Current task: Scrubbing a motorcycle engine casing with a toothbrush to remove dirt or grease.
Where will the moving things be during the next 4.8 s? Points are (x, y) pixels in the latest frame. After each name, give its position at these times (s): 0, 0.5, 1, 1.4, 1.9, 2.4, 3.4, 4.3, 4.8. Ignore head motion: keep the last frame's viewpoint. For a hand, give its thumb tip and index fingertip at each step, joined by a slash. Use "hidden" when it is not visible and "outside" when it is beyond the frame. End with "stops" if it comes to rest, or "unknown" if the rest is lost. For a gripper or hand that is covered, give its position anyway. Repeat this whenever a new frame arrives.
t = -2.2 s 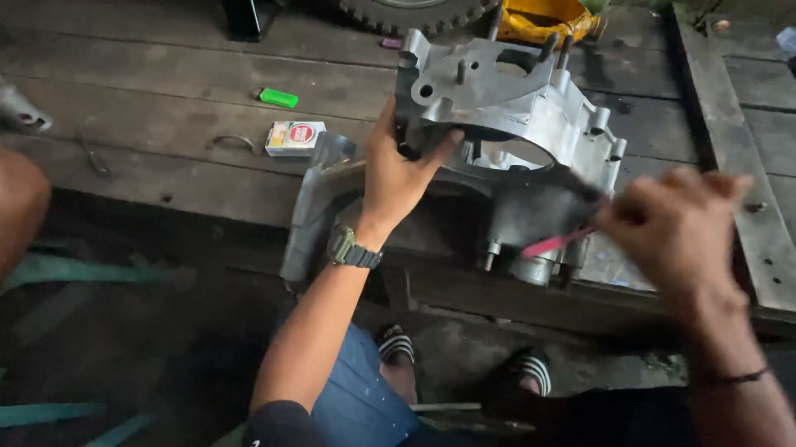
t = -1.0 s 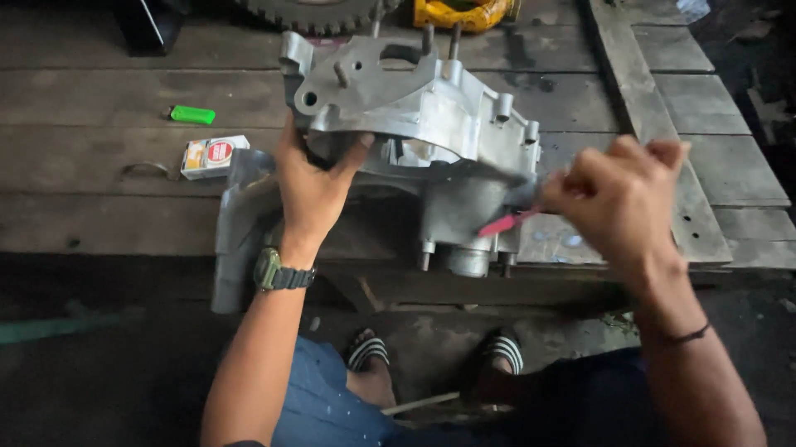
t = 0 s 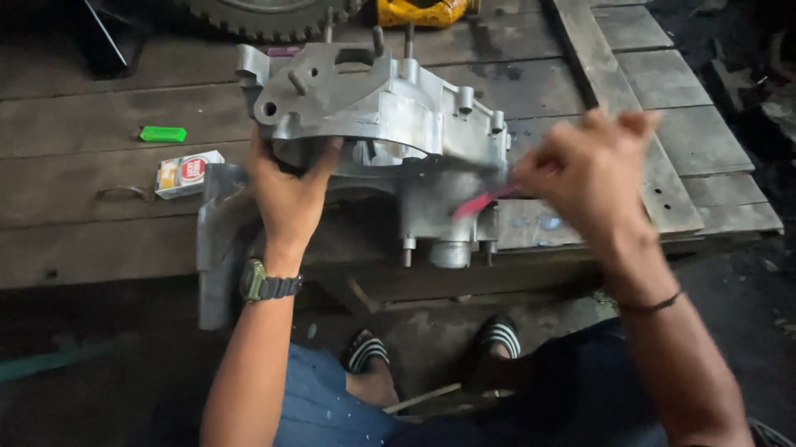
pink toothbrush: (488, 199) (486, 196) (459, 227) (453, 202) (480, 201) (482, 208) (488, 210) (479, 200) (477, 198)
left hand: (336, 137)/(291, 102) (340, 136)/(298, 102) (339, 148)/(295, 104) (296, 128)/(251, 89) (324, 144)/(292, 103) (327, 144)/(295, 106) (327, 145)/(294, 107) (312, 144)/(292, 111) (308, 148)/(292, 109)
right hand: (519, 158)/(546, 163) (523, 146)/(543, 162) (487, 190)/(509, 202) (496, 208)/(490, 195) (557, 247)/(503, 197) (549, 259)/(513, 212) (539, 265)/(517, 221) (533, 252)/(511, 210) (524, 249)/(499, 207)

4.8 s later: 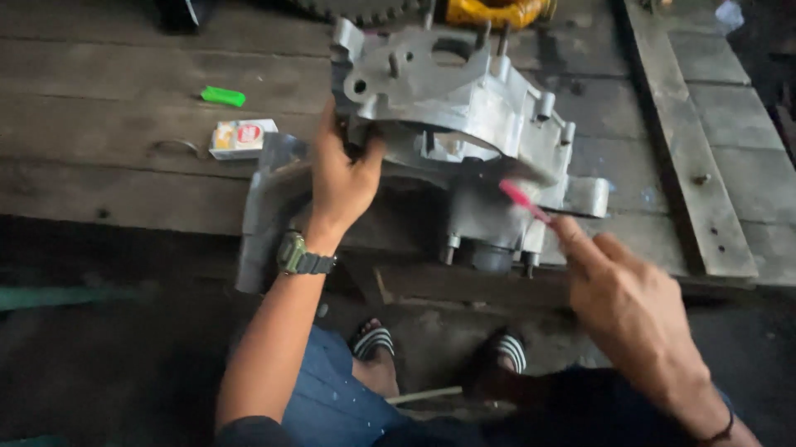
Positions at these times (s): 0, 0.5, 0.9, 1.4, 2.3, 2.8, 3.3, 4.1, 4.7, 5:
pink toothbrush: (531, 206) (500, 237) (544, 205) (533, 211) (543, 205) (538, 213) (524, 231) (499, 230) (515, 220) (518, 212)
left hand: (374, 131)/(368, 90) (370, 116)/(367, 73) (378, 126)/(365, 106) (374, 130)/(374, 102) (374, 130)/(372, 108) (380, 124)/(374, 106) (375, 129)/(376, 100) (376, 130)/(371, 102) (379, 129)/(369, 92) (378, 132)/(359, 88)
right hand: (573, 265)/(553, 219) (564, 306)/(534, 245) (583, 264)/(570, 217) (588, 270)/(564, 233) (586, 267)/(568, 219) (582, 264)/(567, 228) (580, 292)/(560, 246) (559, 284)/(529, 237) (571, 280)/(548, 239) (561, 261)/(547, 232)

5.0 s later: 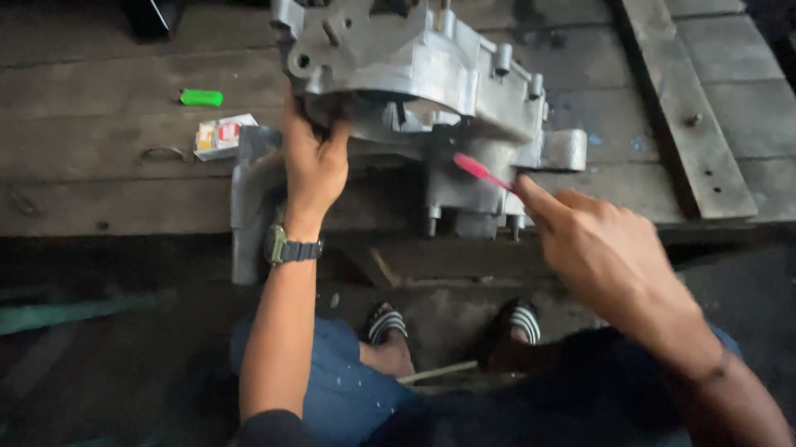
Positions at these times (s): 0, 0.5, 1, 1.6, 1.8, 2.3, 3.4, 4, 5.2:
pink toothbrush: (490, 178) (499, 186) (506, 208) (504, 177) (464, 216) (485, 202) (477, 193) (474, 212) (498, 196)
left hand: (344, 113)/(318, 70) (342, 112)/(310, 67) (342, 111)/(321, 67) (347, 111)/(322, 61) (346, 112)/(318, 60) (356, 122)/(314, 65) (357, 126)/(305, 70) (353, 120)/(310, 63) (345, 118)/(320, 68)
right hand: (536, 221)/(521, 194) (554, 232)/(532, 199) (573, 254)/(542, 210) (568, 235)/(534, 174) (537, 264)/(489, 213) (551, 263)/(513, 208) (538, 239)/(506, 191) (544, 266)/(506, 218) (565, 253)/(532, 202)

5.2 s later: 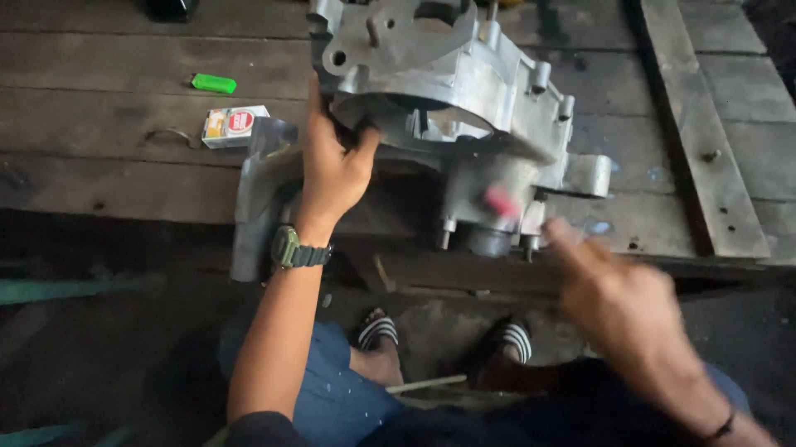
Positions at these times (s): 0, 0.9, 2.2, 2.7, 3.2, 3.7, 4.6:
pink toothbrush: (517, 212) (515, 223) (503, 229) (504, 229) (524, 216) (553, 197) (505, 230)
left hand: (370, 119)/(351, 65) (373, 119)/(352, 76) (376, 120)/(342, 66) (376, 122)/(352, 76) (376, 120)/(351, 72) (376, 120)/(350, 78) (372, 121)/(355, 84)
right hand: (582, 277)/(553, 222) (577, 277)/(546, 231) (562, 291)/(532, 237) (560, 291)/(533, 238) (579, 273)/(557, 232) (606, 256)/(582, 212) (560, 292)/(535, 238)

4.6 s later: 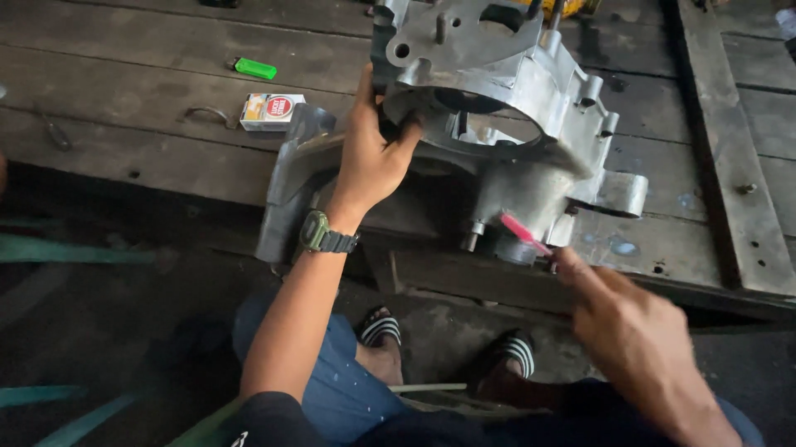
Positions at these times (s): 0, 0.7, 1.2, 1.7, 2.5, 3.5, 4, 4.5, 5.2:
pink toothbrush: (531, 240) (578, 211) (587, 207) (577, 217) (566, 220) (529, 240) (524, 240) (528, 238) (559, 215)
left hand: (418, 116)/(407, 78) (421, 116)/(406, 79) (420, 115)/(395, 61) (421, 117)/(379, 61) (419, 115)/(405, 63) (415, 122)/(396, 64) (417, 117)/(405, 66) (420, 117)/(400, 60) (419, 116)/(396, 62)
right hand: (582, 307)/(561, 251) (613, 263)/(606, 228) (619, 257)/(613, 221) (617, 271)/(606, 242) (614, 270)/(594, 233) (593, 302)/(562, 253) (588, 317)/(558, 253) (600, 301)/(574, 246) (600, 275)/(587, 233)

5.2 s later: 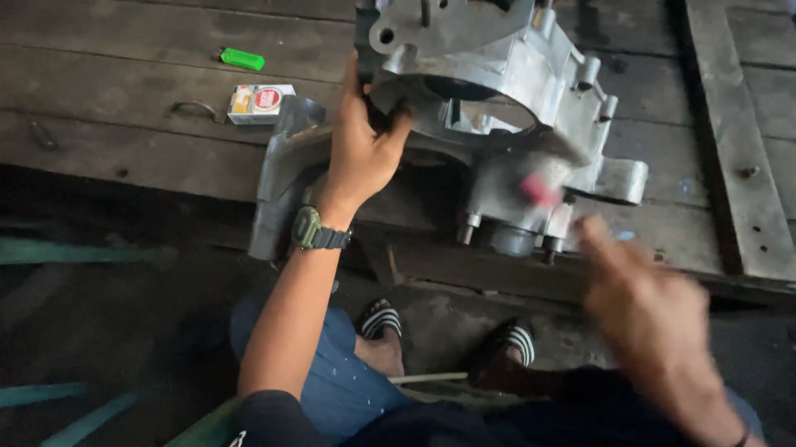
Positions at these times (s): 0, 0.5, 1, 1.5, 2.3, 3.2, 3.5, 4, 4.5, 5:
pink toothbrush: (555, 204) (585, 192) (588, 187) (569, 202) (582, 191) (507, 230) (524, 209) (528, 191) (553, 191) (547, 208)
left hand: (408, 104)/(381, 48) (406, 109)/(381, 51) (412, 108)/(369, 48) (407, 106)/(382, 47) (407, 107)/(372, 44) (409, 106)/(380, 46) (408, 105)/(383, 40) (400, 105)/(388, 53) (409, 99)/(397, 56) (406, 99)/(393, 45)
right hand: (597, 264)/(583, 221) (608, 249)/(601, 216) (615, 250)/(601, 229) (612, 257)/(584, 231) (617, 254)/(602, 222) (584, 277)/(560, 226) (588, 259)/(562, 209) (594, 232)/(565, 198) (617, 234)/(590, 195) (581, 205)/(611, 205)

